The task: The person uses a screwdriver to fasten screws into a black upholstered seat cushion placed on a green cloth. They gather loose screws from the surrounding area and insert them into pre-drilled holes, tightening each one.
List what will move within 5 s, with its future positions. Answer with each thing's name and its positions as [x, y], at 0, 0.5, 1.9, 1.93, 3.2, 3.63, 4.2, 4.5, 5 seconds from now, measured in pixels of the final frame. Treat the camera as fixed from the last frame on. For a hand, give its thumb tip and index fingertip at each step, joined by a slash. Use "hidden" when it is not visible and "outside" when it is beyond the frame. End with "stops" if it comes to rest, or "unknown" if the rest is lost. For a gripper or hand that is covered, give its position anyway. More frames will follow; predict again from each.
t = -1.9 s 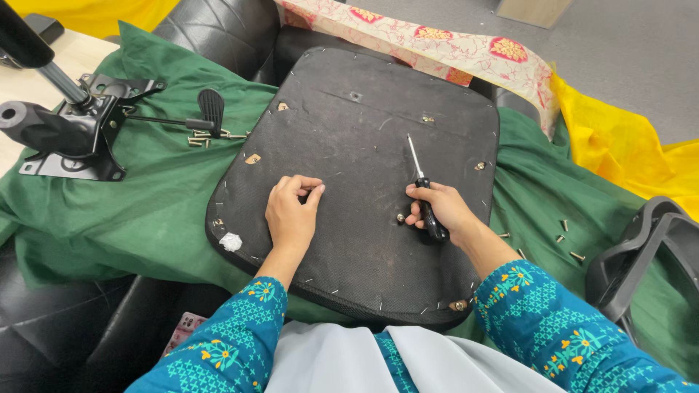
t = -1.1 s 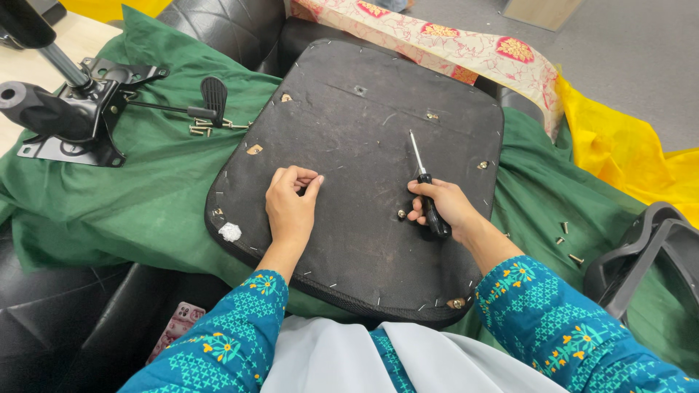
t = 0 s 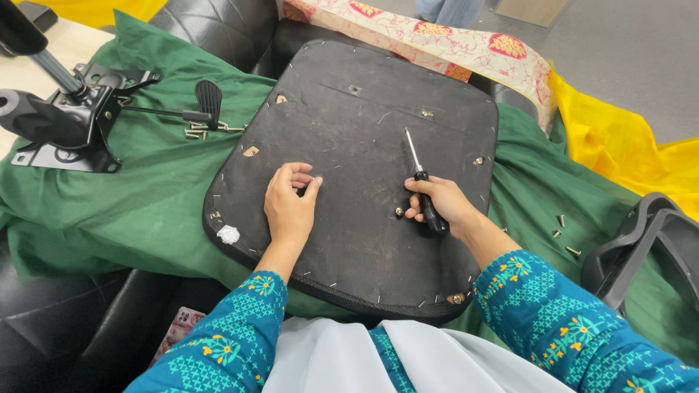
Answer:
left hand: [319, 180]/[308, 171] [311, 190]/[320, 174] [325, 183]/[306, 163] [324, 183]/[307, 163] [321, 191]/[329, 172] [319, 180]/[316, 181] [318, 185]/[318, 174] [324, 203]/[333, 174] [346, 174]/[321, 137]

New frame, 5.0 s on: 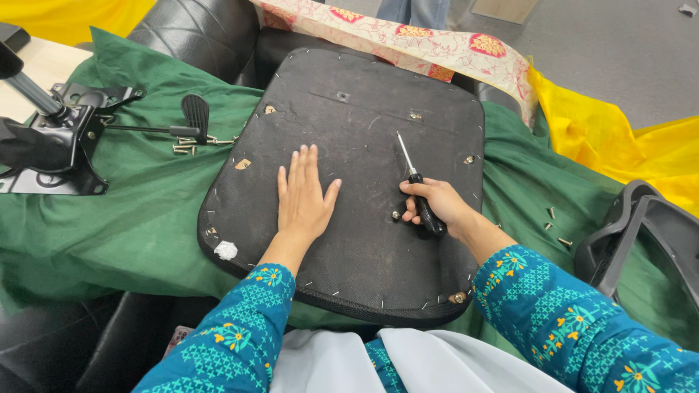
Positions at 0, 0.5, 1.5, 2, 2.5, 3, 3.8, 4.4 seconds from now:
black-handled screwdriver: [417, 184] [416, 184] [340, 153] [339, 150] [337, 148] [340, 144] [331, 135] [333, 142]
left hand: [338, 182]/[310, 147] [315, 189]/[300, 191] [315, 191]/[304, 189] [315, 192]/[308, 188] [316, 191]/[309, 188] [317, 191]/[311, 187] [321, 200]/[314, 197] [321, 200]/[309, 198]
right hand: [405, 185]/[404, 191] [404, 185]/[403, 191] [333, 141]/[351, 111] [330, 143]/[345, 114] [329, 144]/[341, 118] [329, 142]/[338, 118] [314, 146]/[318, 117] [314, 151]/[320, 119]

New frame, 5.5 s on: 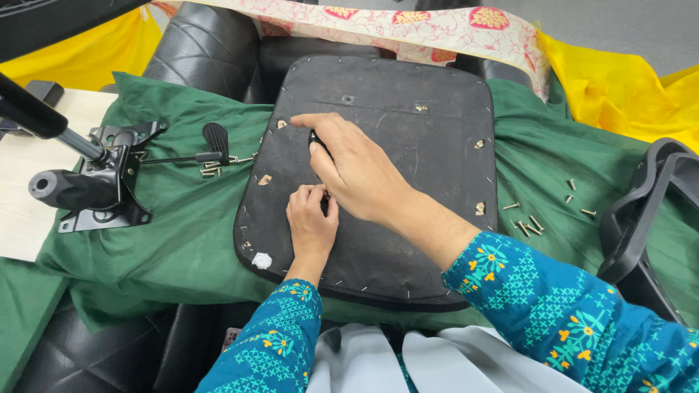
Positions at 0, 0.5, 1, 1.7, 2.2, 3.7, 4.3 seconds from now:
right hand: [313, 145]/[296, 120] [318, 134]/[293, 109] [318, 145]/[292, 123] [304, 146]/[295, 141] [295, 153]/[288, 146] [301, 144]/[295, 136] [309, 142]/[300, 130]

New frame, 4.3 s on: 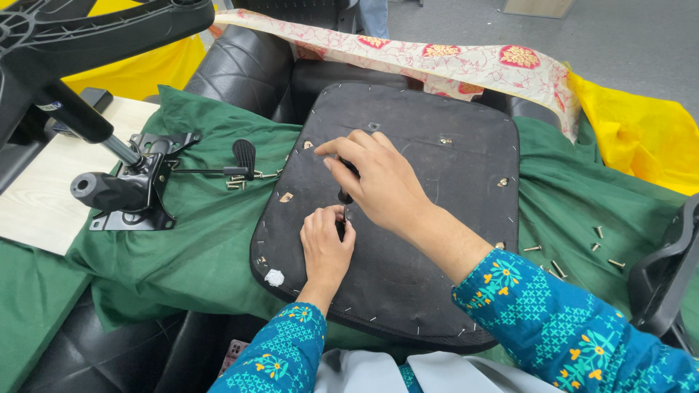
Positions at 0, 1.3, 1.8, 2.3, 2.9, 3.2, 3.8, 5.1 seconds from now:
black-handled screwdriver: [346, 186] [345, 183] [345, 185] [350, 184] [356, 189] [351, 190] [389, 155] [391, 195]
large bunch of metal screws: [236, 182] [236, 182] [236, 182] [236, 182] [236, 182] [236, 182] [236, 182] [253, 186]
left hand: [349, 223]/[342, 212] [349, 222]/[345, 212] [350, 219]/[344, 212] [351, 221]/[339, 222] [349, 224]/[339, 219] [349, 221]/[338, 222] [332, 215]/[324, 196] [279, 189]/[249, 185]
right hand: [330, 166]/[322, 154] [333, 165]/[322, 140] [338, 160]/[324, 135] [345, 162]/[327, 144] [339, 172]/[354, 167] [340, 181]/[341, 163] [431, 131]/[416, 138] [397, 219]/[400, 204]

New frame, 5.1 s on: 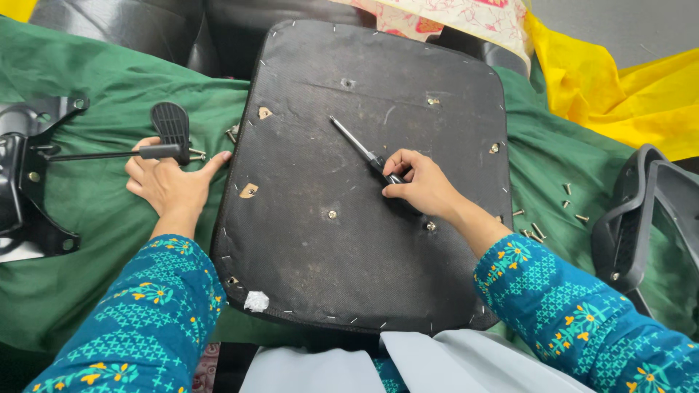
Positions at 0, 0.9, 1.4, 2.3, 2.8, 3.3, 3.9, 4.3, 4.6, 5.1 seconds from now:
black-handled screwdriver: [378, 165] [378, 162] [380, 161] [381, 160] [380, 163] [380, 161] [392, 166] [400, 176] [409, 179] [409, 179]
large bunch of metal screws: [192, 156] [156, 195] [176, 186] [312, 183] [312, 183] [312, 183] [324, 169] [347, 150] [337, 157] [337, 157]
single metal screw: [232, 134] [232, 134] [232, 134] [249, 122] [299, 144] [299, 144] [299, 144] hidden hidden hidden
small bunch of metal screws: [533, 233] [533, 233] [533, 233] [533, 233] [533, 233] [533, 233] [533, 233] [533, 233] [533, 233] [528, 208]
left hand: [228, 157]/[181, 151] [162, 198]/[153, 183] [160, 159]/[169, 156] [242, 120]/[245, 111] [223, 123]/[228, 128] [231, 95]/[217, 86] [341, 175]/[296, 123] [357, 161]/[344, 128] [417, 195]/[405, 159] [428, 201]/[402, 171]
right hand: [385, 193]/[388, 176] [385, 189]/[388, 174] [386, 187]/[388, 172] [387, 186]/[390, 172] [387, 189]/[393, 176] [388, 184]/[396, 174] [395, 191]/[402, 177] [400, 203]/[408, 189] [444, 193]/[448, 185] [513, 208]/[526, 192]

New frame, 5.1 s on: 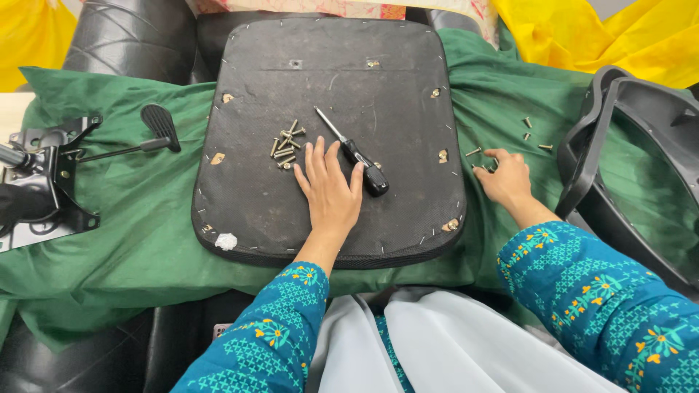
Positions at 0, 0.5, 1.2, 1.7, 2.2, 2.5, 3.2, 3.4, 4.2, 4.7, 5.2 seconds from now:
large bunch of metal screws: [286, 145] [286, 145] [286, 145] [286, 145] [286, 145] [286, 145] [279, 156] [280, 160] [293, 154] [307, 147] [298, 145]
small bunch of metal screws: [489, 166] [487, 168] [492, 172] [498, 168] [370, 156] [317, 158] hidden hidden hidden hidden hidden
short metal screw: hidden hidden hidden hidden hidden hidden hidden hidden [291, 139] [316, 110] [448, 110]
left hand: [361, 165]/[335, 144] [352, 164]/[332, 149] [354, 164]/[334, 149] [323, 167]/[300, 152] [291, 178]/[265, 163] [291, 177]/[264, 160] [311, 171]/[242, 145] [304, 169]/[244, 141] [311, 165]/[274, 130] [313, 152]/[304, 140] [307, 151]/[290, 129]
right hand: [478, 170]/[489, 153] [486, 173]/[487, 164] [490, 177]/[492, 171] [490, 166]/[496, 166] [363, 144]/[365, 142] [314, 163]/[318, 158] [289, 157]/[277, 140] [285, 158]/[276, 145] [295, 148]/[289, 136] [319, 110]/[315, 106] [450, 116]/[449, 106]

